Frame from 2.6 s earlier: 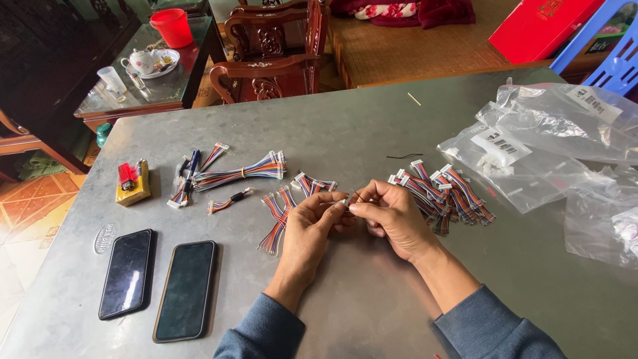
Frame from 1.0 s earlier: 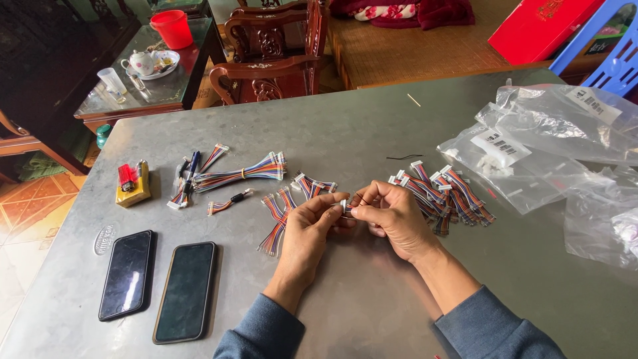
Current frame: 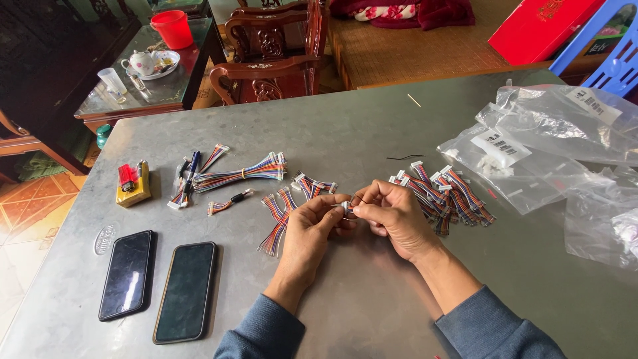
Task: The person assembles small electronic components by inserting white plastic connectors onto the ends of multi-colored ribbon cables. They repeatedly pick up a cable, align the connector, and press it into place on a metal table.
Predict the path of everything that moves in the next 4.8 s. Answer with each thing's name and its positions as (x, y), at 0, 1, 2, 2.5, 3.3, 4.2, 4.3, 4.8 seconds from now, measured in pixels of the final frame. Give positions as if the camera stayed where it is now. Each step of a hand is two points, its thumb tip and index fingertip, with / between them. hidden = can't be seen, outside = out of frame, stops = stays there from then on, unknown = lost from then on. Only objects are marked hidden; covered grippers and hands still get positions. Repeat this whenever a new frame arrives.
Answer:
multi-colored ribbon cable: (354, 206) (354, 206) (352, 211) (389, 196) hidden hidden hidden hidden
white plastic connector: (346, 206) (345, 207) (348, 208) (374, 194) hidden hidden hidden hidden
multi-colored ribbon cable: hidden hidden hidden (327, 200) (327, 200) (342, 203) (336, 211) (363, 188)
left hand: (342, 208)/(348, 197) (342, 209)/(349, 198) (341, 209)/(350, 199) (317, 207)/(311, 178) (315, 218)/(313, 213) (315, 216)/(307, 184) (319, 213)/(315, 196) (303, 229)/(318, 207)
right hand: (353, 212)/(362, 210) (353, 211)/(358, 206) (354, 214)/(360, 213) (383, 197)/(386, 198) (353, 211)/(359, 213) (348, 209)/(347, 205) (347, 215)/(345, 214) (363, 207)/(363, 208)

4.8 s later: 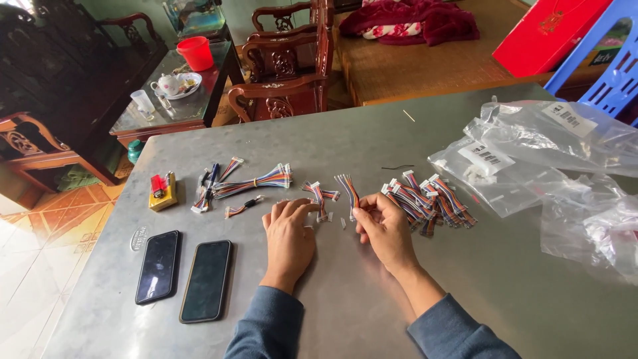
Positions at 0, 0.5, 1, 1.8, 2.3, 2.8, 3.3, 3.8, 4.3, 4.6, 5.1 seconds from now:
white plastic connector: (330, 216) (330, 216) (330, 216) (330, 216) (328, 210) (326, 204) (328, 200) (322, 197) (323, 197) (324, 202) (327, 201)
left hand: (306, 230)/(319, 211) (346, 215)/(348, 218) (342, 224)/(346, 225) (339, 216)/(343, 214) (346, 227)/(341, 223) (342, 215)/(339, 206) (335, 208)/(334, 199) (332, 205)/(335, 198) (334, 206)/(336, 196) (336, 208)/(339, 202) (337, 206)/(341, 202)
right hand: (356, 211)/(356, 212) (346, 208)/(346, 210) (345, 204)/(351, 213) (352, 194)/(354, 193) (357, 202)/(358, 203) (357, 206)/(356, 204) (354, 209)/(355, 205) (346, 209)/(350, 206) stops

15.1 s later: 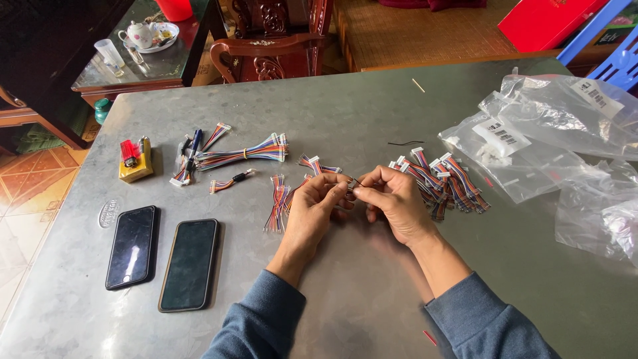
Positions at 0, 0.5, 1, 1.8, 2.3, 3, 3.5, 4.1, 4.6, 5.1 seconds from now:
multi-colored ribbon cable: (355, 187) (356, 192) (355, 192) (356, 193) (356, 193) (354, 194) (351, 192) (350, 193) (383, 187) (386, 188)
white plastic connector: (349, 186) (348, 189) (349, 189) (350, 190) (349, 190) (349, 191) (347, 191) (347, 190) (365, 181) (367, 185)
left hand: (346, 185)/(351, 182) (346, 189)/(353, 180) (345, 190)/(353, 179) (346, 193)/(355, 183) (346, 193)/(354, 183) (344, 192)/(353, 183) (343, 191)/(353, 183) (343, 191)/(355, 183) (349, 199)/(341, 169) (331, 191)/(337, 189)
right hand: (354, 192)/(360, 191) (358, 192)/(365, 192) (357, 193)/(363, 192) (357, 189)/(367, 189) (359, 185)/(366, 187) (356, 195)/(364, 195) (354, 190)/(363, 191) (352, 190)/(360, 191) (372, 187)/(375, 190) (372, 184)/(375, 187)

